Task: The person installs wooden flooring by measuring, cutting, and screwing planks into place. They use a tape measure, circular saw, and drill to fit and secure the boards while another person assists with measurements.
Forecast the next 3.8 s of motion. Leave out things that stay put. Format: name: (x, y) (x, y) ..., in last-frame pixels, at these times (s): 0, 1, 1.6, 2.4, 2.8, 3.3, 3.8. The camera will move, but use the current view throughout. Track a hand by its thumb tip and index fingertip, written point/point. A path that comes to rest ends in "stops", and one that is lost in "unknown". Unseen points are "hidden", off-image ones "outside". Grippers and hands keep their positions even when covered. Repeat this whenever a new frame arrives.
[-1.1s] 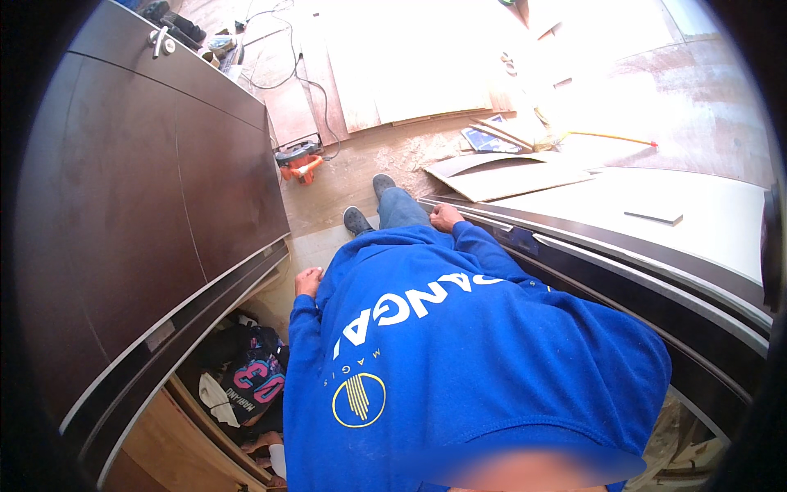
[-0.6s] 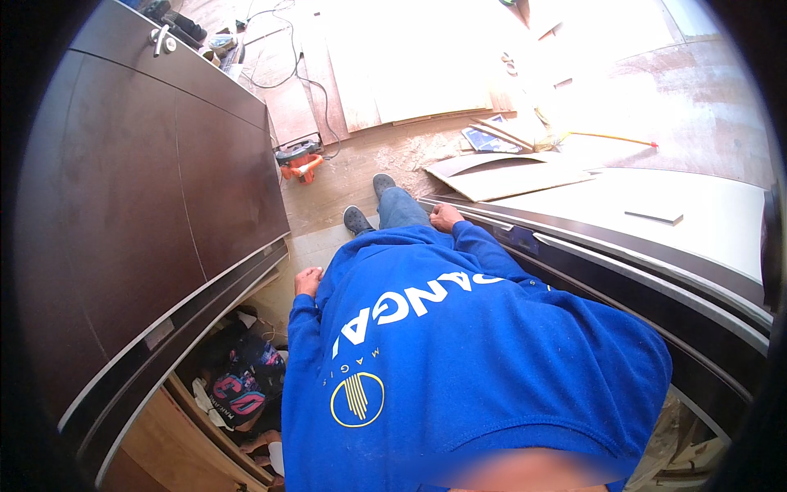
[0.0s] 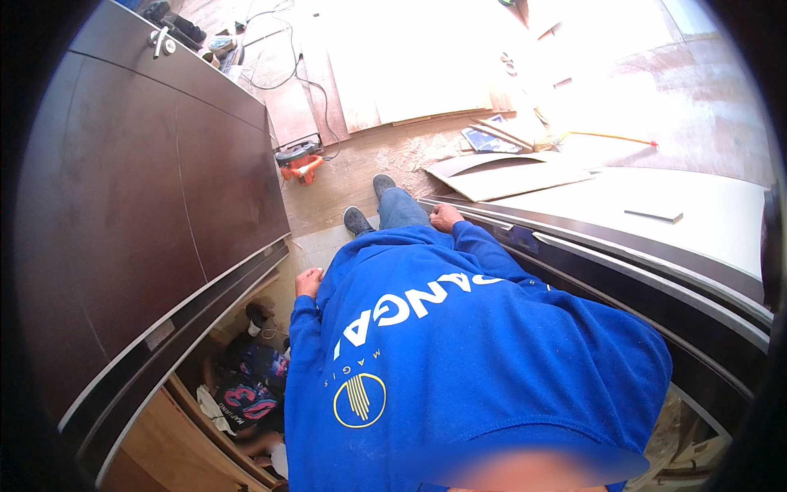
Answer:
left hand: (321, 268)/(321, 270) (320, 268)/(320, 270) (319, 269)/(319, 270) (320, 268)/(321, 271) (329, 264)/(331, 264) (328, 267)/(328, 264) (341, 296)/(346, 296)
right hand: (431, 218)/(432, 218) (429, 218)/(432, 219) (429, 219)/(432, 219) (431, 218)/(435, 219) (439, 206)/(444, 208) (436, 199)/(440, 198) (444, 211)/(445, 206)

